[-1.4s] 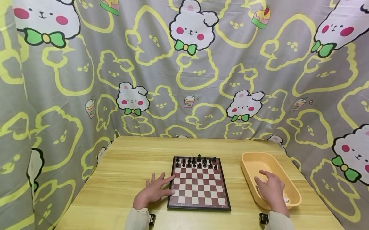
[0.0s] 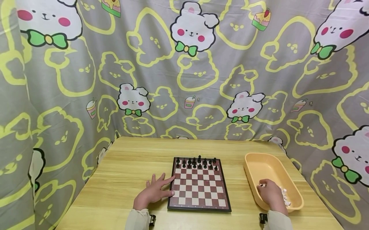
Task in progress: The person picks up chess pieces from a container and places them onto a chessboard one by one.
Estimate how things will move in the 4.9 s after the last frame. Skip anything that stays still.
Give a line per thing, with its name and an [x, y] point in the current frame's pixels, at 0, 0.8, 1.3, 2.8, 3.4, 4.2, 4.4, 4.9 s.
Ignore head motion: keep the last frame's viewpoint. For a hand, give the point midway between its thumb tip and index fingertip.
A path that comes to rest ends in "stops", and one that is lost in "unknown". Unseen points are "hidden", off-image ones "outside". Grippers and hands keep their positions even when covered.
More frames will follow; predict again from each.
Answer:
white chess piece: [263, 185] [260, 186] [263, 184] [258, 176] [252, 175] [242, 175] [239, 175] [233, 177]
right hand: [261, 185] [261, 186] [260, 184] [256, 176] [250, 174] [240, 175] [238, 176] [230, 178]

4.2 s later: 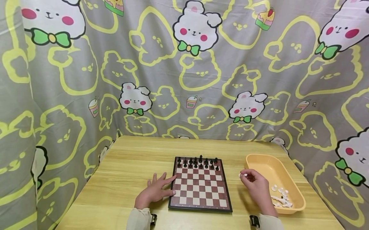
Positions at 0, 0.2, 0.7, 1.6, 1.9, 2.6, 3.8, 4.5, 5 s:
white chess piece: [244, 175] [241, 176] [234, 177] [219, 183] [213, 188] [212, 196] [210, 199] stops
right hand: [242, 176] [239, 177] [232, 178] [217, 186] [212, 192] [210, 201] [209, 203] stops

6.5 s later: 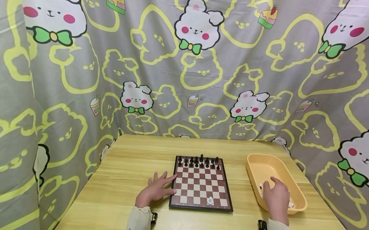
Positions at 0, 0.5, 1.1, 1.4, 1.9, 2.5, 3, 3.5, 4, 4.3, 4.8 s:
white chess piece: hidden hidden hidden hidden hidden hidden hidden [269, 183] [269, 179] [265, 177] [255, 176]
right hand: [271, 181] [269, 187] [267, 193] [267, 191] [267, 189] [269, 186] [270, 183] [270, 182] [270, 179] [266, 177] [256, 176]

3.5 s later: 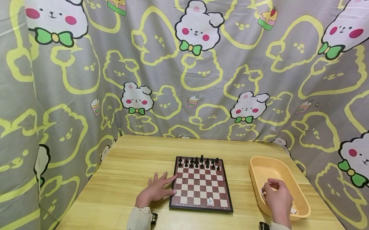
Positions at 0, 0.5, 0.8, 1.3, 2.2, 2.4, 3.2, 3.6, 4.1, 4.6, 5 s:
white chess piece: [269, 183] [269, 180] [265, 178] [255, 176] [239, 179] [237, 179] [234, 185] [231, 192] [227, 199] stops
right hand: [270, 183] [270, 180] [266, 178] [257, 177] [240, 180] [238, 181] [234, 187] [230, 195] [228, 203] [225, 201] [224, 201]

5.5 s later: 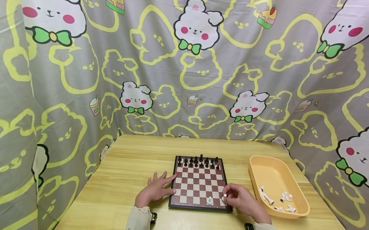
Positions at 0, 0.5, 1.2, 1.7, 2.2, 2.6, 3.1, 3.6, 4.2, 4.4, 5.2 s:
right hand: [224, 200] [224, 200] [224, 199] [226, 202] [226, 203] [225, 202] [225, 202] [225, 203] [224, 204] [223, 202] [264, 181]

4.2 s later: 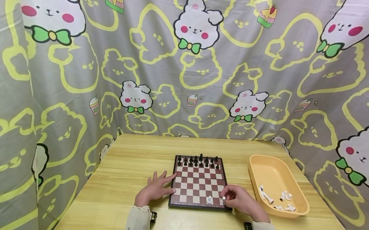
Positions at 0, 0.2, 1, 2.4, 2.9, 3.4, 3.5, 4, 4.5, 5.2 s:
white chess piece: hidden hidden hidden hidden [279, 190] [275, 182] [274, 180] [262, 176] [246, 175] [228, 182]
right hand: [223, 203] [223, 202] [264, 181] [277, 198] [277, 191] [276, 181] [275, 179] [261, 176] [245, 175] [227, 183]

